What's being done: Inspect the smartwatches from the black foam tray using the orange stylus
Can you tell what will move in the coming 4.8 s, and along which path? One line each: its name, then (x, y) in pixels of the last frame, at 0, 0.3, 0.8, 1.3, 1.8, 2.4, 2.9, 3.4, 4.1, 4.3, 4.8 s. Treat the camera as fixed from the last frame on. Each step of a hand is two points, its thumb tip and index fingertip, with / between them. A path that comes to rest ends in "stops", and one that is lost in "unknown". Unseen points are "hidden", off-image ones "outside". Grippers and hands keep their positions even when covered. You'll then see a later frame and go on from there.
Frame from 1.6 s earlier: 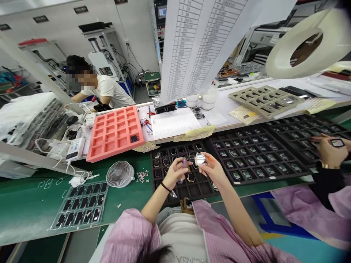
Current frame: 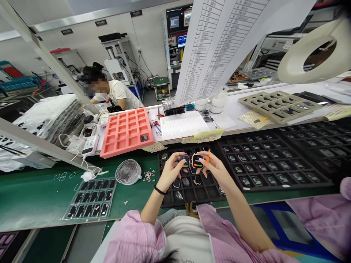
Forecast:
purple smartwatch: (184, 161) (184, 161) (167, 184) (182, 156) (182, 156) (185, 159) (185, 157) (185, 157) stops
silver smartwatch: (197, 161) (197, 161) (216, 170) (200, 159) (199, 159) (202, 161) (201, 157) (199, 157) (195, 159) stops
orange stylus: (208, 157) (208, 158) (223, 160) (213, 155) (211, 156) (212, 155) (211, 153) (210, 153) (205, 155) stops
left hand: (186, 159)/(186, 154) (184, 157)/(186, 154) (162, 192)/(177, 167) (188, 162)/(183, 148) (184, 156)/(183, 149) (182, 153)/(185, 151) (187, 157)/(185, 149) (189, 159)/(185, 152) (183, 154)/(182, 154) (183, 154)/(182, 153) (185, 157)/(183, 151)
right hand: (200, 159)/(196, 155) (199, 160)/(197, 155) (219, 176)/(212, 156) (199, 168)/(200, 154) (201, 163)/(199, 153) (205, 157)/(201, 154) (203, 155)/(200, 150) (203, 152)/(199, 151) (197, 161)/(195, 154) (199, 156)/(196, 154) (195, 162)/(195, 153)

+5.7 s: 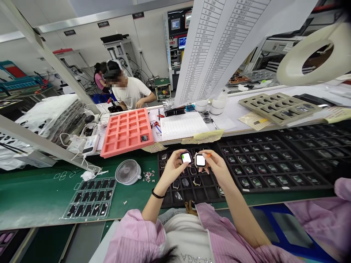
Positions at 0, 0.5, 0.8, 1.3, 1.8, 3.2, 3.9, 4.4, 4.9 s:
purple smartwatch: (186, 158) (184, 158) (186, 157) (185, 158) (184, 154) (185, 154) (189, 156) (188, 156) (193, 162)
left hand: (189, 161)/(186, 151) (188, 156)/(186, 152) (191, 160)/(187, 151) (187, 155)/(186, 152) (188, 158)/(185, 146) (189, 156)/(187, 147) (194, 163)/(190, 149) (193, 163)/(190, 149) (196, 169)/(196, 155)
right hand: (202, 154)/(199, 154) (197, 161)/(196, 152) (200, 154)/(198, 153) (194, 163)/(194, 154) (198, 162)/(197, 151) (199, 154)/(200, 152) (197, 155)/(195, 153) (194, 158)/(195, 153) (197, 155)/(194, 154)

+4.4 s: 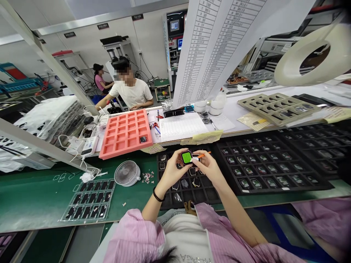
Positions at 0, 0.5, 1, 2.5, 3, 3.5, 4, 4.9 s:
purple smartwatch: (186, 157) (192, 163) (190, 162) (187, 162) (187, 162) (189, 162) stops
orange stylus: (201, 156) (201, 155) (203, 155) (227, 164) (231, 174) (231, 177) (231, 177) (212, 162)
left hand: (191, 164)/(188, 150) (195, 170)/(194, 156) (194, 167)/(195, 155) (198, 169)/(193, 152) (199, 170)/(194, 153) (199, 169)/(195, 153) (200, 169)/(196, 154) (202, 173)/(198, 152)
right hand: (192, 159)/(194, 154) (196, 157)/(193, 155) (194, 161)/(190, 153) (231, 160)/(213, 158) (231, 170)/(214, 172) (224, 171)/(207, 173) (224, 171)/(208, 175) (198, 162)/(211, 163)

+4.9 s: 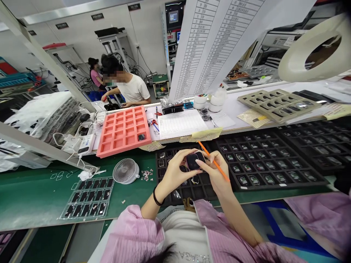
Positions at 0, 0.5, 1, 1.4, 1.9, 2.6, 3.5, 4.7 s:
purple smartwatch: (192, 161) (193, 160) (168, 182) (168, 195) (167, 194) (167, 193) hidden hidden
silver smartwatch: (201, 159) (202, 157) (214, 168) (207, 176) stops
silver smartwatch: hidden hidden hidden (222, 187) (222, 187) (203, 171) (195, 158) (185, 153)
orange stylus: (213, 161) (217, 163) (219, 170) (211, 177) (226, 186) (215, 177) (211, 160) (221, 161)
left hand: (202, 172)/(198, 151) (202, 173)/(198, 152) (171, 186)/(169, 176) (169, 199)/(169, 189) (166, 193)/(167, 189) (203, 179)/(200, 166) (200, 166)/(197, 150) (194, 164)/(185, 144)
right hand: (198, 161)/(211, 162) (203, 161)/(213, 165) (213, 165)/(219, 170) (207, 176)/(211, 179) (217, 183)/(225, 189) (208, 170)/(214, 179) (198, 158)/(210, 165) (218, 152)/(218, 162)

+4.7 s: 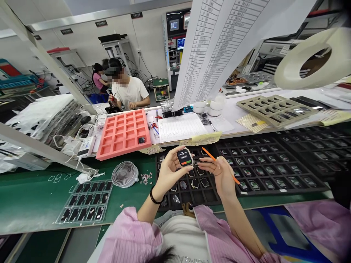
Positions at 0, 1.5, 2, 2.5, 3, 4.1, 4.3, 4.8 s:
left hand: (193, 169)/(185, 148) (185, 158)/(181, 147) (182, 155)/(182, 150) (184, 158)/(180, 146) (182, 153)/(183, 152) (183, 156)/(181, 145) (181, 154)/(182, 147) (182, 153)/(183, 151)

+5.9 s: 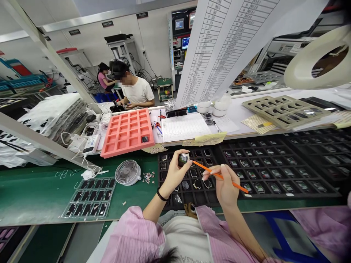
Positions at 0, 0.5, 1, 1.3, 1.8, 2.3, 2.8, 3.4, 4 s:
silver smartwatch: (184, 159) (185, 161) (187, 161) (191, 162) (203, 166) (212, 176) (219, 183) stops
orange stylus: (220, 177) (221, 177) (222, 174) (228, 174) (254, 180) (301, 222) (186, 186) (144, 192) hidden
left hand: (192, 161)/(189, 153) (194, 163)/(191, 153) (195, 164)/(191, 151) (200, 169)/(191, 148) (205, 169)/(205, 159) (222, 181)/(224, 178) (180, 173)/(188, 180) (156, 172)/(157, 169) (168, 157)/(167, 155)
right hand: (222, 166)/(212, 174) (223, 165)/(211, 175) (223, 162)/(212, 172) (231, 162)/(218, 171) (263, 171)/(245, 177) (304, 210)/(282, 210) (185, 188)/(180, 186) (178, 184)/(174, 177) (178, 183)/(173, 176)

